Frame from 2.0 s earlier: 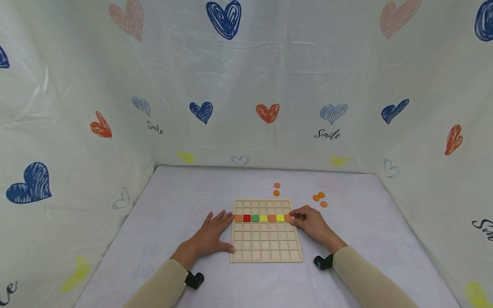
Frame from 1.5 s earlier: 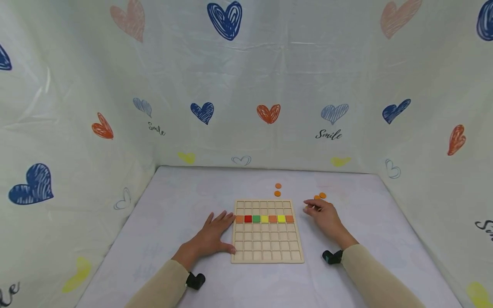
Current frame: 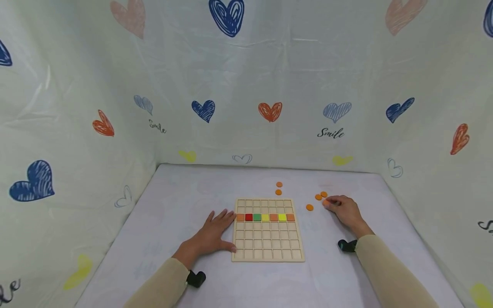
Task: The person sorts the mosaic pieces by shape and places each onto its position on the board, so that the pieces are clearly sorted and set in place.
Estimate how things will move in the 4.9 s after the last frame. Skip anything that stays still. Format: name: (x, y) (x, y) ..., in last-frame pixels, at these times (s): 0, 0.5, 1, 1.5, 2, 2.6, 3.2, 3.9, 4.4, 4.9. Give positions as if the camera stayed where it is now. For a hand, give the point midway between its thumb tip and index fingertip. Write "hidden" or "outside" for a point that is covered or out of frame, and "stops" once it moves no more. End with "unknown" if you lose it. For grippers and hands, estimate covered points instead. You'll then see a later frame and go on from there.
pale orange round mosaic piece: (326, 203) (321, 197) (306, 194) (289, 195) (270, 201) (250, 212) (241, 223) stops
right hand: (326, 203) (321, 198) (306, 195) (288, 196) (268, 202) (246, 214) (236, 224) (235, 227) (238, 224) (276, 206)

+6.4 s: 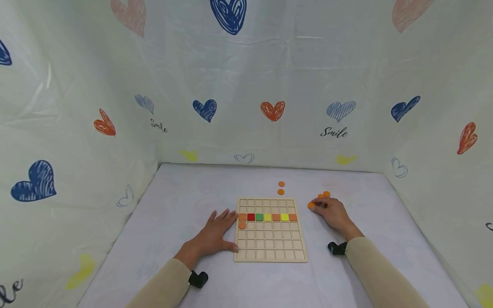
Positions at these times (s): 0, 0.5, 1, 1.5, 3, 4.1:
orange round mosaic piece: (311, 205) (313, 199) (307, 195) (294, 195) (257, 213) (250, 225)
right hand: (312, 207) (314, 200) (305, 196) (293, 196) (253, 215) (247, 227)

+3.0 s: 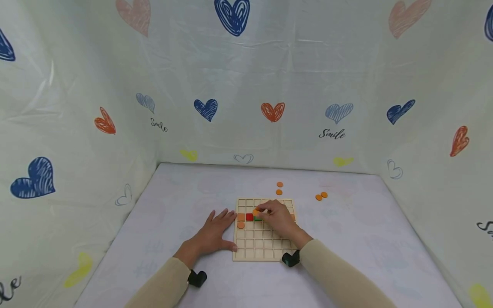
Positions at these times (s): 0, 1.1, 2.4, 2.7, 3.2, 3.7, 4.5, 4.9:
orange round mosaic piece: (257, 213) (250, 225) stops
right hand: (253, 215) (246, 227) (313, 187) (324, 191) (325, 196) (325, 198) (326, 193) (322, 191)

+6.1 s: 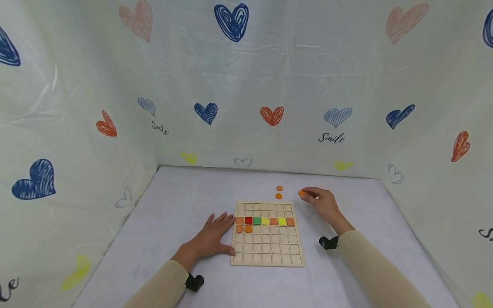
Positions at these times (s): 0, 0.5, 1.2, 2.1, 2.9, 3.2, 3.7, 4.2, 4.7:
orange round mosaic piece: (302, 193) (291, 196) (277, 201) (262, 216) (258, 228) stops
right hand: (301, 195) (289, 198) (275, 203) (258, 220) (254, 231) (254, 232) (255, 229) (266, 217) (305, 197)

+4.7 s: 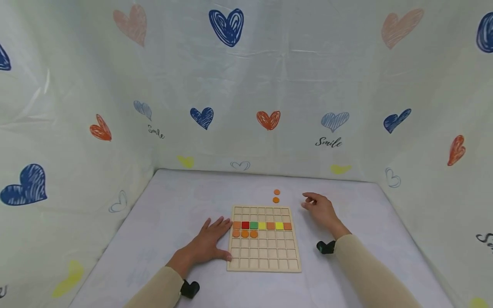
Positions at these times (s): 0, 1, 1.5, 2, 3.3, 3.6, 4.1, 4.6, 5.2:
orange round mosaic piece: (316, 206) (316, 205) (316, 205) (315, 200) (307, 194) (303, 194) (297, 195) (291, 196) (282, 203)
right hand: (302, 201) (317, 207) (317, 208) (316, 202) (306, 195) (303, 196) (296, 196) (289, 198) (280, 205)

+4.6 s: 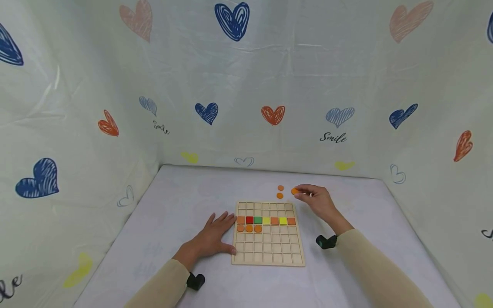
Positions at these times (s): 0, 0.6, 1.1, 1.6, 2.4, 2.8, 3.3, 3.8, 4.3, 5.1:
orange round mosaic piece: (295, 192) (287, 198) (275, 212) (270, 222) (267, 229) stops
right hand: (293, 194) (284, 200) (272, 216) (267, 226) (264, 231) (264, 230) (273, 214) (281, 196) stops

